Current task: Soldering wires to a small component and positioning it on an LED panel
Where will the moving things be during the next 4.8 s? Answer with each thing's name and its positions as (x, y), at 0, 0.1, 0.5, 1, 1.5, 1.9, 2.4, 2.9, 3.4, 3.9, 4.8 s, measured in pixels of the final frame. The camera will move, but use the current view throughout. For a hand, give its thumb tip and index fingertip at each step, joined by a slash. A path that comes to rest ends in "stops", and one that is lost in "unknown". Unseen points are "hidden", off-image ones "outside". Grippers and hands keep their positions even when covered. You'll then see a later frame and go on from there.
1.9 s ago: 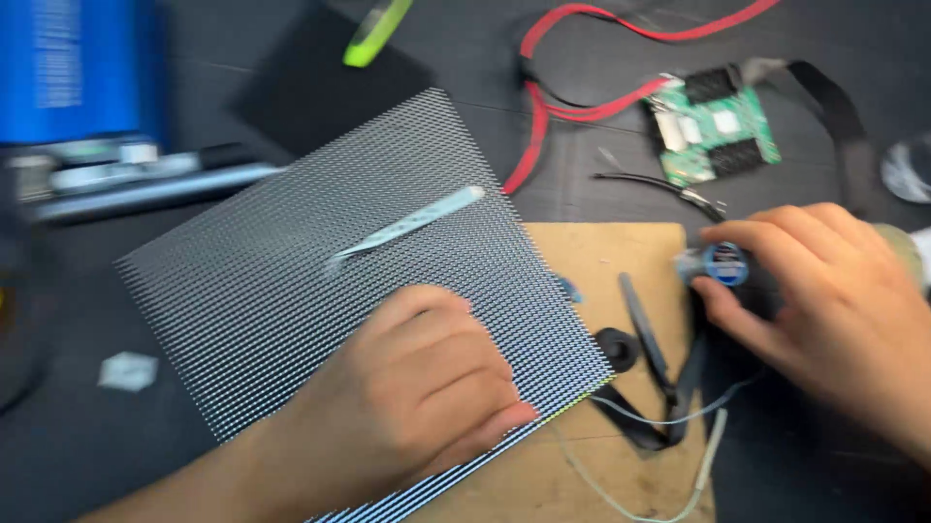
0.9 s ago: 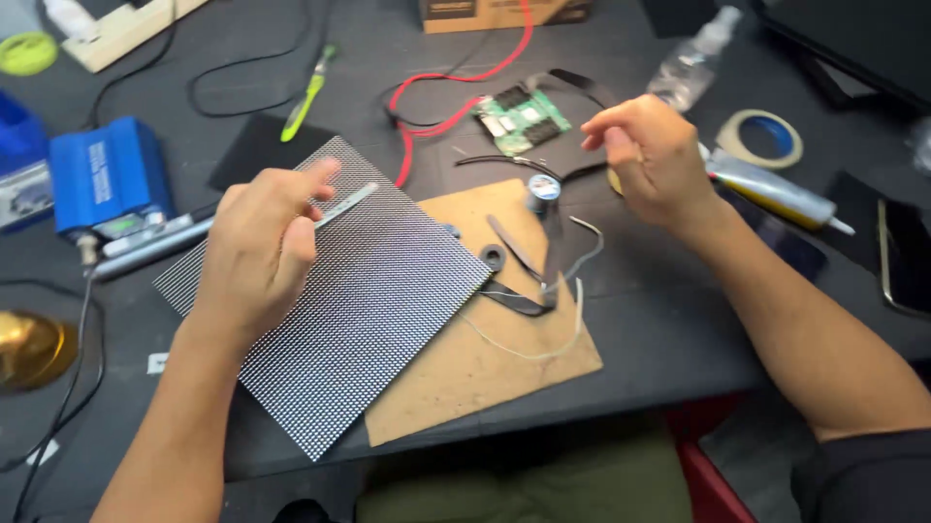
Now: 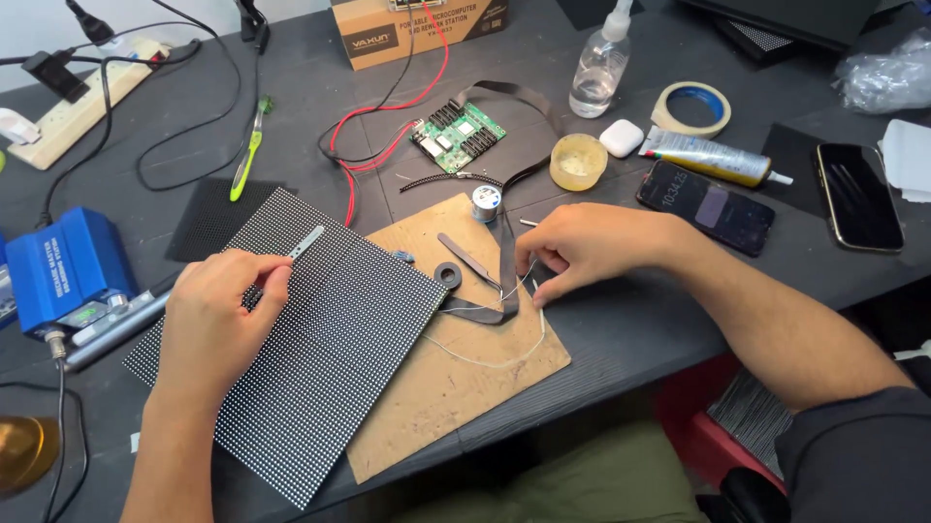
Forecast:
thin pale looped wire: (540, 308) (541, 307) (553, 304) (555, 307) (549, 330) (548, 333) (569, 296) (651, 33) (670, 52) (604, 88) (604, 88)
square LED panel: (288, 334) (288, 334) (288, 334) (288, 334) (288, 334) (289, 319) (277, 324) (274, 333) (270, 329) (284, 332) (284, 332)
left hand: (284, 274)/(289, 270) (289, 275)/(293, 273) (323, 298)/(317, 279) (420, 382)/(412, 291) (401, 343)/(410, 282) (391, 328)/(417, 296) (394, 331)/(421, 301) (397, 361)/(422, 308) (406, 362)/(417, 320) (406, 389)/(374, 285) (382, 372)/(394, 292)
right hand: (536, 306)/(531, 279) (533, 297)/(543, 281) (559, 291)/(568, 283) (559, 336)/(540, 305) (559, 336)/(559, 329) (566, 336)/(574, 336) (612, 297)/(617, 301) (697, 71)/(705, 68) (715, 67)/(713, 58) unknown

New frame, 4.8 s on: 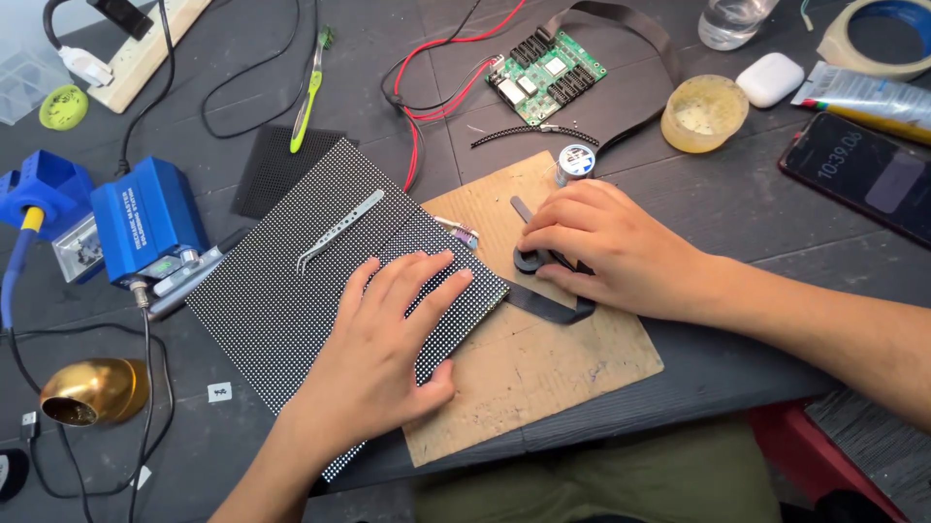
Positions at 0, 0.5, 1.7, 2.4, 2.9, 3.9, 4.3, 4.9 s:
blue solder wire spool: (575, 164) (575, 164) (575, 202) (578, 272) (570, 371) (584, 278) (580, 305) (570, 364)
left hand: (447, 365)/(464, 280) (447, 335)/(420, 264) (311, 269)/(308, 305) (281, 287)/(293, 288) (538, 434)/(526, 412) outside outside outside
right hand: (538, 270)/(524, 251) (540, 265)/(533, 257) (557, 231)/(557, 203) (560, 311)/(556, 275) (556, 443)/(542, 415) (583, 301)/(567, 279) unknown

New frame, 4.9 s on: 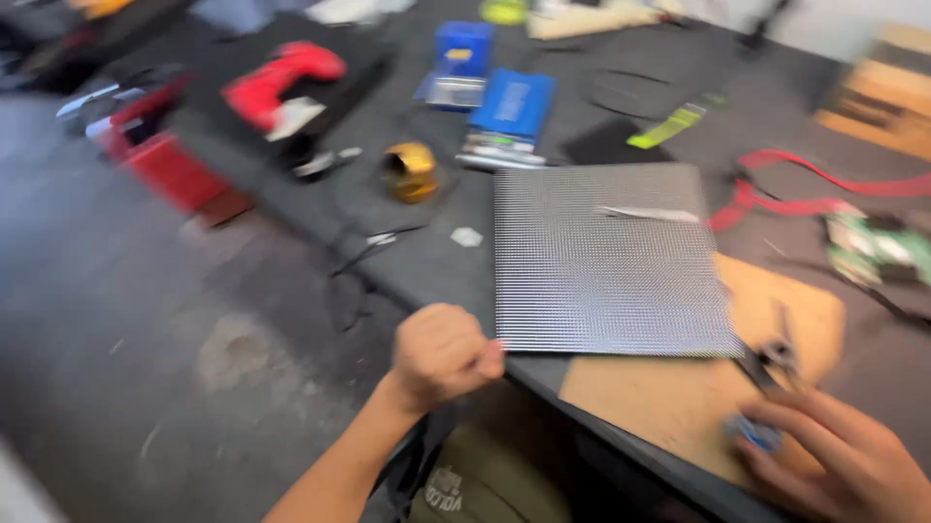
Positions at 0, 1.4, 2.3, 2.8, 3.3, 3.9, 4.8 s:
blue solder wire spool: (754, 431) (750, 409) stops
small black wire spool: (777, 354) (777, 358) (722, 367) (734, 373) (733, 374) (724, 377) (717, 368)
left hand: (502, 344)/(482, 354) (695, 380)/(703, 327) (700, 328)/(706, 341) (703, 343)/(702, 344) (701, 338)/(700, 344) (700, 344)/(696, 348) (680, 333)/(676, 338)
right hand: (743, 449)/(742, 413) (781, 374)/(814, 346) (715, 377)/(723, 343) (723, 389)/(752, 362) (721, 378)/(733, 349) (713, 379)/(724, 352) (714, 376)/(724, 362)

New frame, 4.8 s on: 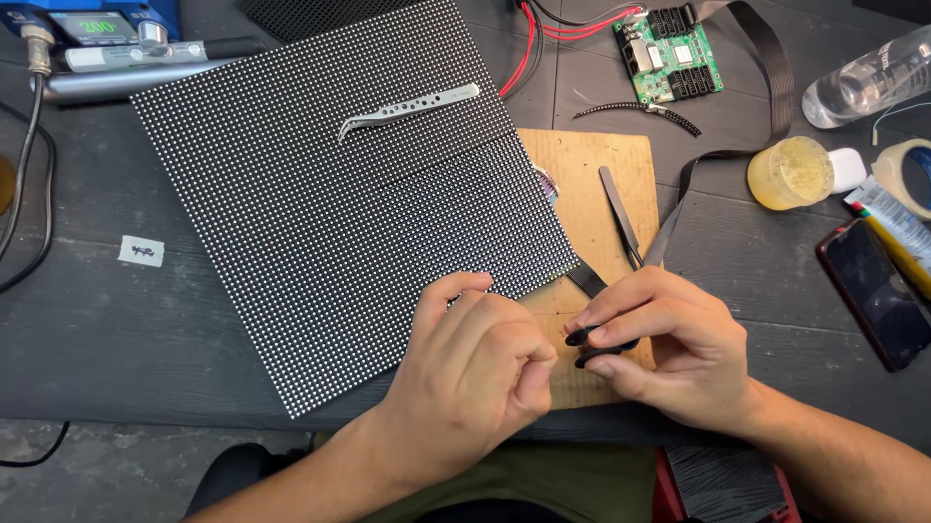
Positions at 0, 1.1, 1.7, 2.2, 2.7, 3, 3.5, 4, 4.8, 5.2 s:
small black wire spool: (588, 346) (589, 360) (588, 345) (579, 297) (520, 291) (493, 290) (498, 275) (502, 279) (518, 291) (518, 291)
left hand: (536, 346)/(534, 358) (557, 356)/(552, 369) (540, 362)/(526, 389) (526, 382)/(505, 402) outside/(534, 507) (573, 502)/(542, 487) (577, 494)/(541, 479) (584, 480)/(543, 472) (584, 477)/(538, 473) (599, 463)/(540, 468)
right hand: (589, 365)/(596, 343) (587, 367)/(575, 335) (596, 358)/(607, 307) (587, 306)/(584, 284) (537, 291)/(531, 270) (504, 283)/(502, 277) (545, 263)/(543, 253) (511, 297)/(505, 283) (563, 267)/(558, 263) (637, 349)/(656, 286)

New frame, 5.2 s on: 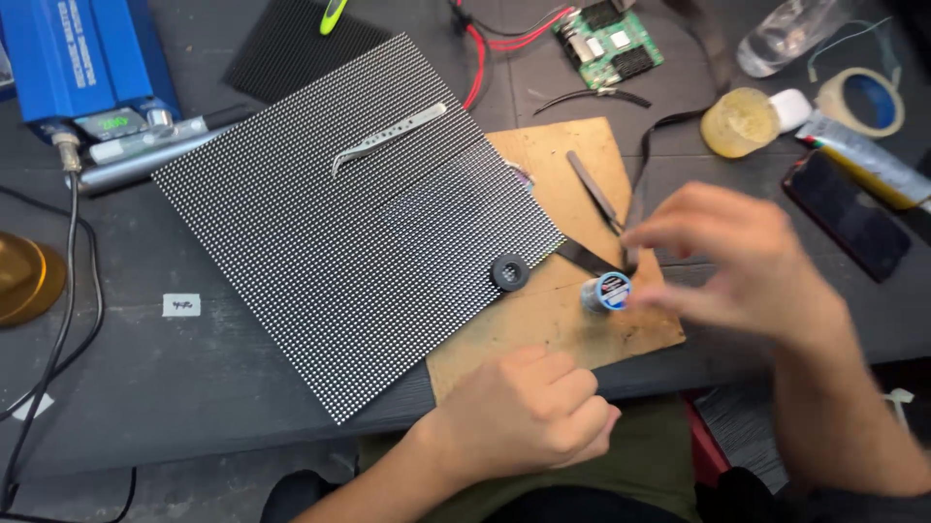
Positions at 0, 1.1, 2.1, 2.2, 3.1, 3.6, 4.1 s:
blue solder wire spool: (607, 292) (653, 371) (625, 373) (633, 383) (592, 331) (580, 309) (575, 294)
blue and yellow soldering iron: hidden hidden outside outside (475, 288) (457, 268) (485, 306)
left hand: (615, 404)/(566, 419) (573, 473)/(535, 476) outside unknown
right hand: (625, 298)/(629, 242) (636, 380)/(667, 337) (607, 379)/(627, 350) (611, 391)/(631, 362) (599, 352)/(584, 313) (595, 325)/(580, 310) (600, 304)/(577, 303)

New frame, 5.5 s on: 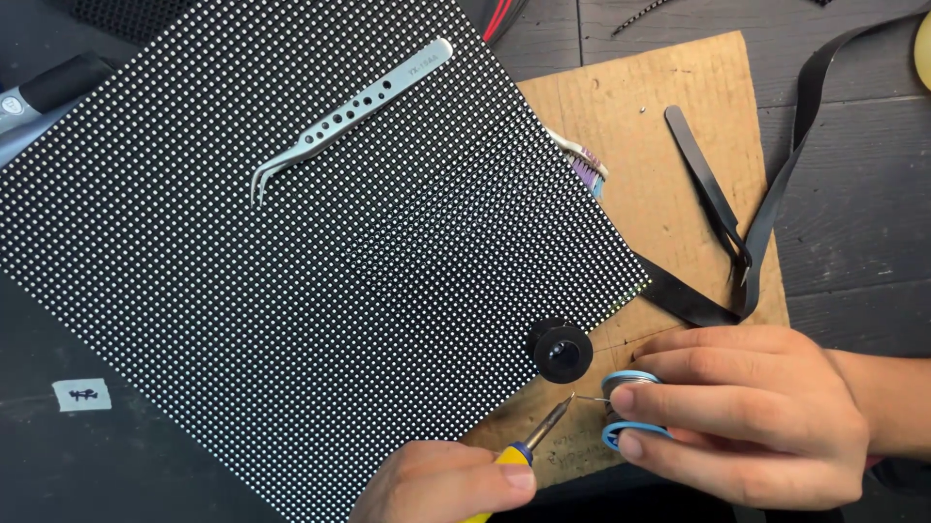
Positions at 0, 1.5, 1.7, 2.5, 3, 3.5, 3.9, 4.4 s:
blue solder wire spool: (633, 411) (636, 405) (636, 405) (635, 405) (640, 408) (802, 219) (775, 92) (776, 97)
blue and yellow soldering iron: (509, 462) (517, 457) (516, 457) (516, 456) (516, 458) (509, 496) outside outside
left hand: outside/(513, 465) (510, 511)/(506, 465) (510, 505)/(506, 463) (513, 505)/(511, 472) (512, 510)/(509, 473) outside outside outside
right hand: (668, 439)/(629, 434) (682, 447)/(637, 436) (678, 444)/(637, 436) (680, 445)/(636, 435) (678, 438)/(643, 430) (767, 240)/(798, 181) (756, 109)/(822, 63) (740, 240)/(795, 243)

